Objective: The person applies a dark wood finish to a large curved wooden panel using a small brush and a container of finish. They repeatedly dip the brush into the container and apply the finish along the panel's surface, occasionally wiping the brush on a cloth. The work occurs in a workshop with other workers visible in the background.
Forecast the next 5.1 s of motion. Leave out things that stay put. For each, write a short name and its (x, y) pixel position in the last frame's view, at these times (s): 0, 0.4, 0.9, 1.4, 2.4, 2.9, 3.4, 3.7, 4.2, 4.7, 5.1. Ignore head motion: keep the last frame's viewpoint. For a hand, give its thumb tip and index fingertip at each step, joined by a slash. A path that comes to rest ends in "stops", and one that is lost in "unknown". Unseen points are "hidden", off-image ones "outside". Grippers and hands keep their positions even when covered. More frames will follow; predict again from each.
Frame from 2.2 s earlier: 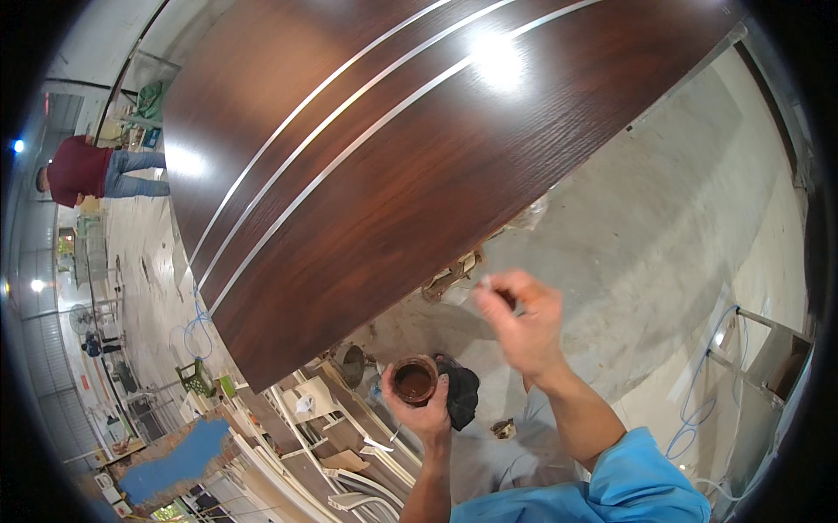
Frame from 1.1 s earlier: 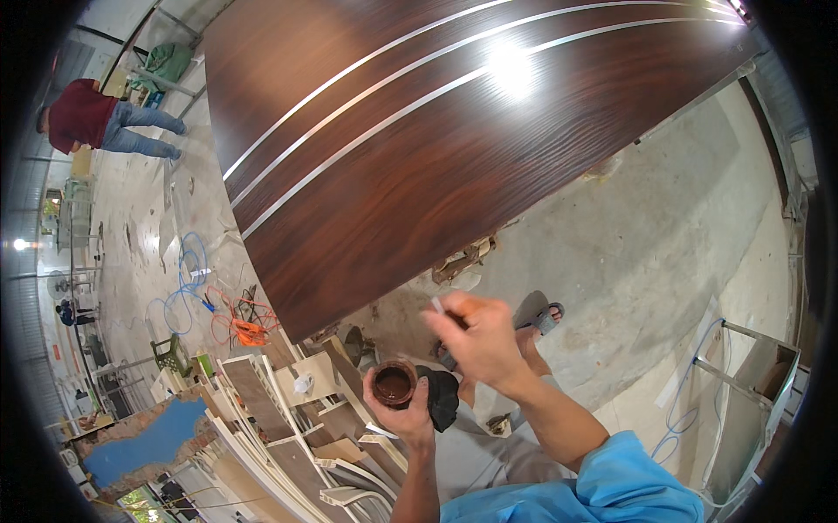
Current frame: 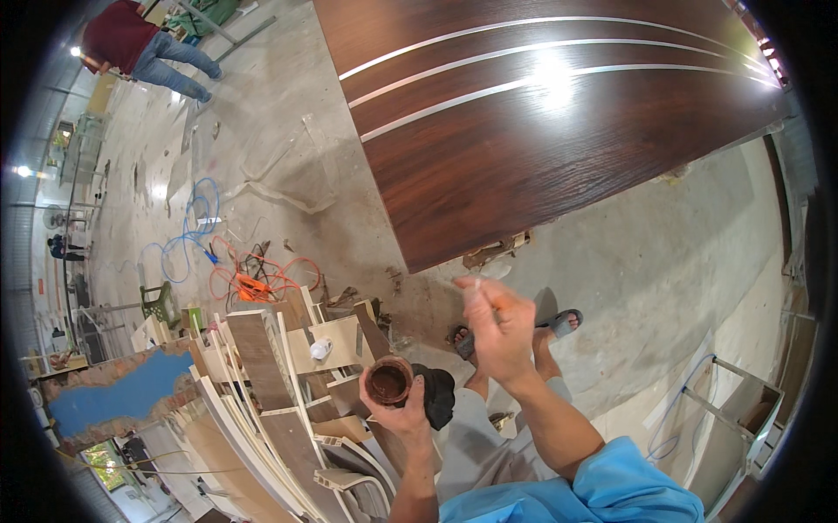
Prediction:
glass jar of brown wood finish: (388, 382) (385, 382) (388, 378) (389, 377) (397, 371) (370, 395) (386, 398) (428, 386) (582, 332) (508, 413) (451, 452)
small thin brush: (475, 284) (450, 298) (469, 298) (494, 272) (482, 343) (398, 321) (512, 240) (690, 162) (721, 132) (454, 312) (402, 345)
black cloth: (437, 395) (434, 396) (439, 393) (438, 392) (459, 370) (406, 297) (524, 234) (677, 193) (714, 132) (503, 220) (484, 384)
left hand: (418, 378)/(368, 369) (416, 379)/(363, 370) (420, 375)/(366, 364) (420, 375)/(367, 363) (431, 369)/(367, 354) (402, 389)/(345, 386) (404, 399)/(369, 385) (458, 384)/(402, 377) (614, 320)/(548, 322) (535, 393)/(478, 413) (469, 425)/(421, 444)
right hand: (459, 293)/(461, 300) (448, 309)/(445, 305) (479, 298)/(477, 289) (489, 284)/(486, 277) (484, 359)/(473, 360) (408, 326)/(409, 315) (530, 263)/(540, 251) (694, 173)/(692, 176) (722, 143)/(718, 140) (469, 318)/(462, 302) (428, 358)/(426, 348)

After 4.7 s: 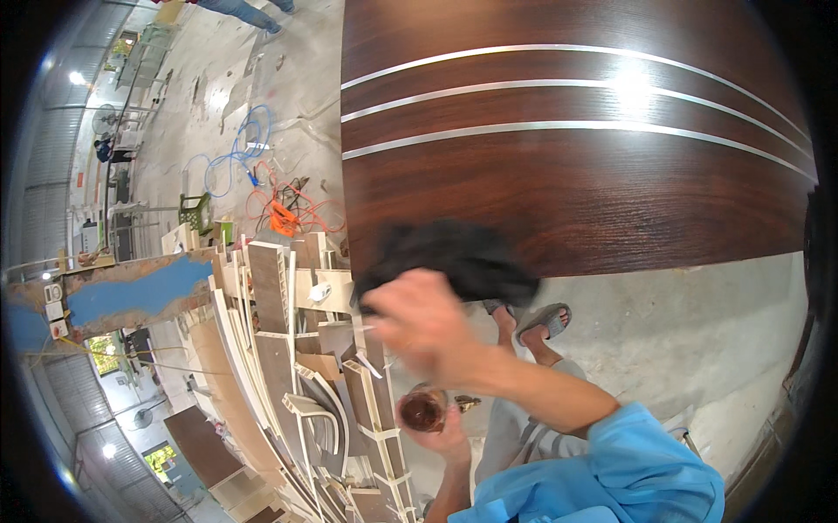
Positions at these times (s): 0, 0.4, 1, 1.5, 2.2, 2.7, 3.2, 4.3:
glass jar of brown wood finish: (423, 409) (375, 419) (414, 364) (542, 400) (723, 436) (765, 415) (781, 405) (724, 397)
small thin brush: (369, 326) (323, 336) (520, 365) (582, 415) hidden hidden hidden (774, 321)
black cloth: (445, 261) (369, 387) (516, 372) (564, 441) (692, 491) (738, 466) (756, 453) (715, 424)
left hand: (452, 404)/(401, 398) (398, 403)/(356, 403) (450, 373)/(389, 338) (575, 412)/(517, 365) (729, 446)/(734, 409) (757, 425)/(781, 387) unknown
right hand: (380, 334)/(378, 321) (336, 352)/(341, 344) (525, 372)/(515, 374) (604, 397)/(586, 401) unknown

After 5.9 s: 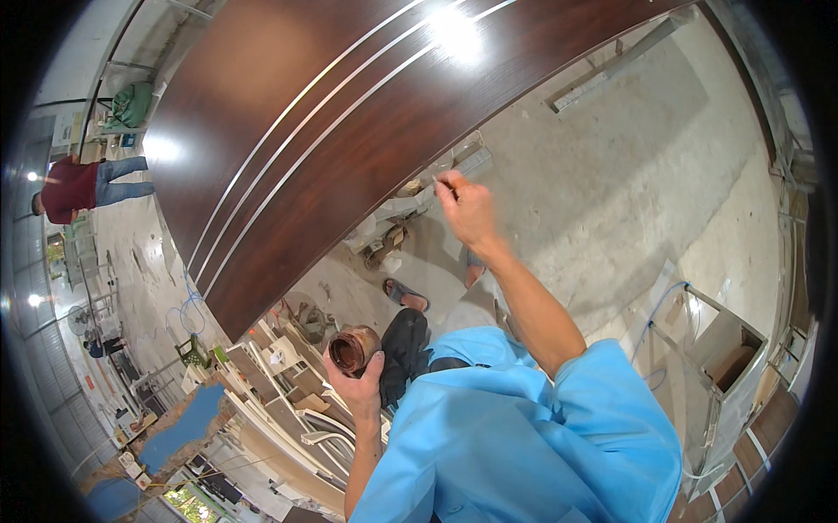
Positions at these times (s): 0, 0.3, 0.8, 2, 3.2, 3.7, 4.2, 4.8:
glass jar of brown wood finish: (352, 349) (352, 347) (347, 351) (333, 360) (318, 371) (311, 373) (297, 380) (294, 380)
small thin brush: (439, 182) (440, 176) (430, 186) (425, 191) (370, 231) (373, 231) (344, 257) (358, 246)
black cloth: (402, 353) (402, 350) (396, 354) (380, 359) (363, 366) (353, 368) (336, 376) (332, 376)
left hand: (380, 351)/(342, 335) (379, 350)/(341, 334) (373, 352)/(336, 338) (355, 360)/(324, 347) (337, 371)/(310, 361) (329, 372)/(303, 362) (313, 378)/(291, 370) (309, 379)/(288, 371)
right hand: (443, 182)/(443, 177) (442, 179)/(445, 175) (431, 190)/(436, 187) (422, 196)/(427, 192) (366, 242)/(371, 239) (367, 242)/(372, 240) (338, 268)/(345, 267) (348, 259)/(353, 258)

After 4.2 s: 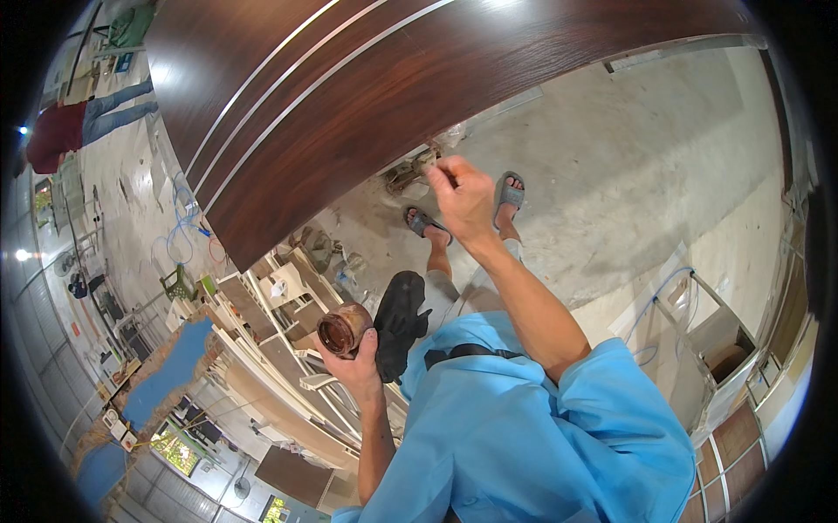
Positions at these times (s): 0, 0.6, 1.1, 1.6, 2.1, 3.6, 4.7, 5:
glass jar of brown wood finish: (343, 331) (337, 330) (341, 325) (347, 323) (358, 317) (329, 319) (354, 268) (330, 268)
small thin brush: (429, 165) (452, 153) (477, 139) (476, 136) (529, 116) (460, 142) (544, 198) (568, 100)
black cloth: (399, 324) (392, 324) (398, 319) (409, 316) (420, 311) (390, 318) (483, 211) (543, 97)
left hand: (370, 328)/(332, 317) (362, 329)/(325, 317) (366, 323)/(329, 311) (376, 323)/(333, 305) (386, 316)/(340, 301) (356, 322)/(315, 302) (392, 282)/(325, 240) (365, 279)/(305, 241)
right hand: (422, 178)/(428, 179) (437, 167)/(441, 168) (471, 148)/(472, 147) (474, 146)/(474, 144) (525, 123)/(526, 123) (448, 156)/(451, 157) (536, 208)/(527, 203) (552, 109)/(545, 104)

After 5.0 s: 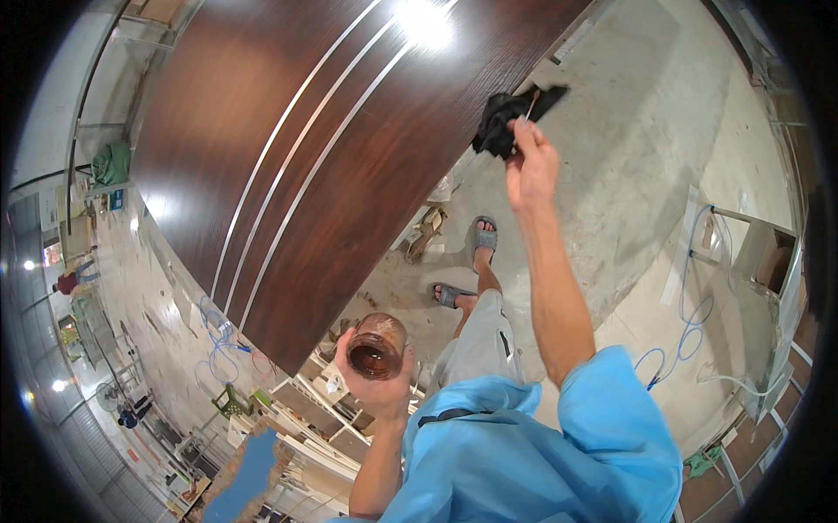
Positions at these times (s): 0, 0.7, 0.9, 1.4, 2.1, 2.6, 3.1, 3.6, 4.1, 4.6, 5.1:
glass jar of brown wood finish: (376, 348) (338, 382) (351, 379) (351, 378) (370, 364) (344, 400) (327, 400) (366, 353) (391, 331) stops
small thin brush: (530, 111) (559, 141) (543, 14) (435, 150) (534, 60) (346, 328) (361, 400) (424, 241) (419, 253) (418, 253) (393, 285)
black cloth: (508, 119) (483, 210) (545, 41) (428, 147) (502, 119) (385, 270) (374, 413) (385, 328) (418, 318) (422, 322) (415, 324)
left hand: (412, 347)/(345, 330) (362, 379)/(318, 370) (377, 377)/(329, 366) (379, 376)/(330, 367) (399, 357)/(345, 352) (372, 388)/(316, 397) (341, 393)/(308, 396) (392, 352)/(345, 343) (417, 329)/(373, 320) stops
right hand: (520, 126)/(512, 124) (539, 158)/(539, 152) (545, 26)/(549, 25) (443, 165)/(452, 162) (527, 77)/(532, 79) (359, 340)/(365, 332) (365, 404)/(361, 404) (429, 249)/(431, 246) (424, 255)/(427, 249) (422, 256)/(427, 252) (398, 282)/(402, 277)

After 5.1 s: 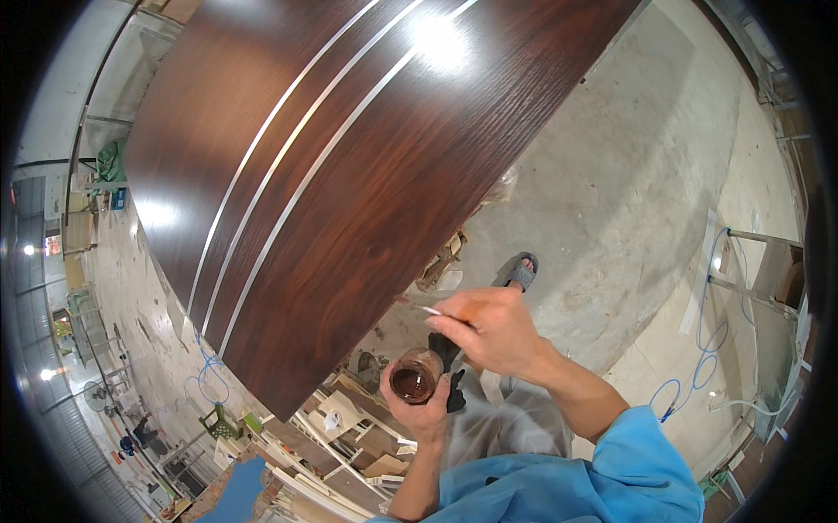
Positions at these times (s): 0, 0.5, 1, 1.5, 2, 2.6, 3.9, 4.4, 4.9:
glass jar of brown wood finish: (415, 377) (404, 384) (393, 394) (384, 402) (374, 412) (372, 446) (408, 396) (442, 355) (477, 325)
small thin brush: (433, 312) (445, 298) (440, 306) (402, 339) (360, 385) (337, 411) (459, 286) (521, 216) (502, 222)
black cloth: (448, 363) (436, 371) (424, 383) (412, 391) (402, 414) (390, 435) (434, 401) (471, 366) (508, 338)
left hand: (448, 376)/(392, 363) (437, 382)/(384, 369) (423, 393)/(373, 382) (413, 400)/(365, 391) (399, 410)/(355, 402) (391, 441)/(354, 438) (435, 397)/(386, 382) (472, 355)/(422, 339) (506, 328)/(455, 306)
right hand: (442, 308)/(446, 302) (446, 308)/(446, 303) (430, 326)/(429, 319) (403, 350)/(405, 347) (363, 390)/(367, 384) (337, 416)/(341, 413) (461, 299)/(464, 288) (521, 222)/(521, 216) (516, 226)/(520, 225)

